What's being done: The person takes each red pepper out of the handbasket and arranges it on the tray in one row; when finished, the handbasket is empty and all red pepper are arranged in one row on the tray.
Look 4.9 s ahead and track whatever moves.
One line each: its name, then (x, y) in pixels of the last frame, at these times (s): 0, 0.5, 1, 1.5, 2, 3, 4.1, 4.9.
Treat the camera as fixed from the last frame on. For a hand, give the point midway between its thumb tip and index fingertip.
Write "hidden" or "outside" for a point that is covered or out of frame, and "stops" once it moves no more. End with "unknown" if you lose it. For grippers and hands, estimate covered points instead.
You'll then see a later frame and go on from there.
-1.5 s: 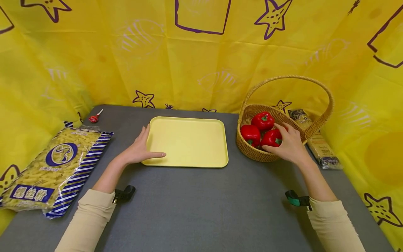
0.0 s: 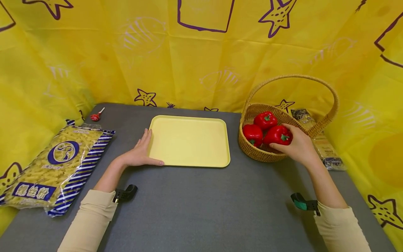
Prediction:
red bell pepper: (278, 137) (277, 130) (243, 126) (208, 127) (186, 126) (161, 126) (156, 126) (156, 128)
right hand: (277, 135) (274, 125) (239, 124) (204, 125) (181, 124) (157, 123) (154, 126) (180, 115)

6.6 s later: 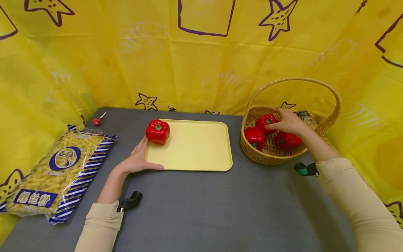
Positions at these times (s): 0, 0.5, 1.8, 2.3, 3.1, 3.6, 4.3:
red bell pepper: (267, 123) (266, 122) (272, 118) (263, 123) (226, 128) (207, 132) (187, 136)
right hand: (269, 118) (266, 121) (275, 112) (266, 117) (224, 125) (204, 129) (183, 134)

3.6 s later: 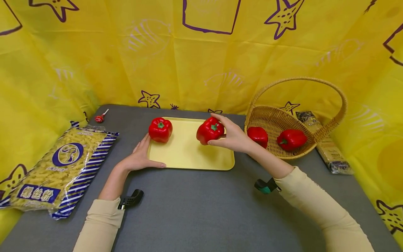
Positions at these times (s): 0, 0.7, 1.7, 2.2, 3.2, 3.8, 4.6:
red bell pepper: (210, 131) (189, 134) (182, 133) stops
right hand: (207, 128) (186, 133) (178, 131) (177, 131) (179, 130) (197, 124) (232, 121)

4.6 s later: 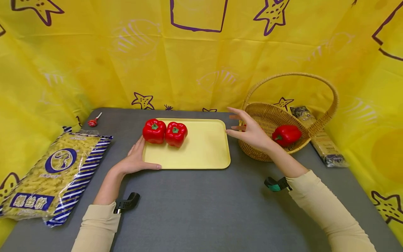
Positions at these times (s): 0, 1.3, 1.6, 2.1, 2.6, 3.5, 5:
red bell pepper: (251, 134) (251, 134) (252, 134) (252, 134) (252, 134) (258, 128) (248, 123)
right hand: (224, 120) (253, 135) (251, 137) (250, 136) (249, 136) (257, 128) (249, 122)

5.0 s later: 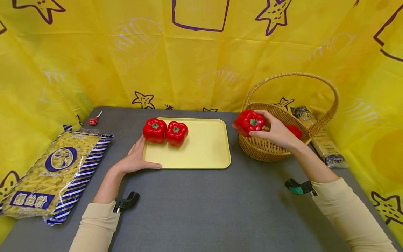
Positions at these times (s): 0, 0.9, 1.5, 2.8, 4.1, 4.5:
red bell pepper: (249, 122) (220, 130) (207, 135) (199, 137) stops
right hand: (250, 122) (220, 128) (206, 132) (196, 134) (201, 129) (212, 125)

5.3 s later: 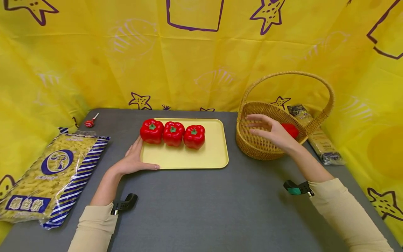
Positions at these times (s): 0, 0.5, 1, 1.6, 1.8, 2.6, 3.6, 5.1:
red bell pepper: (290, 131) (290, 131) (281, 134) (280, 135) (279, 134) (279, 135) (268, 126) (230, 124)
right hand: (248, 124) (267, 128) (277, 133) (277, 134) (277, 134) (276, 134) (267, 124) (229, 121)

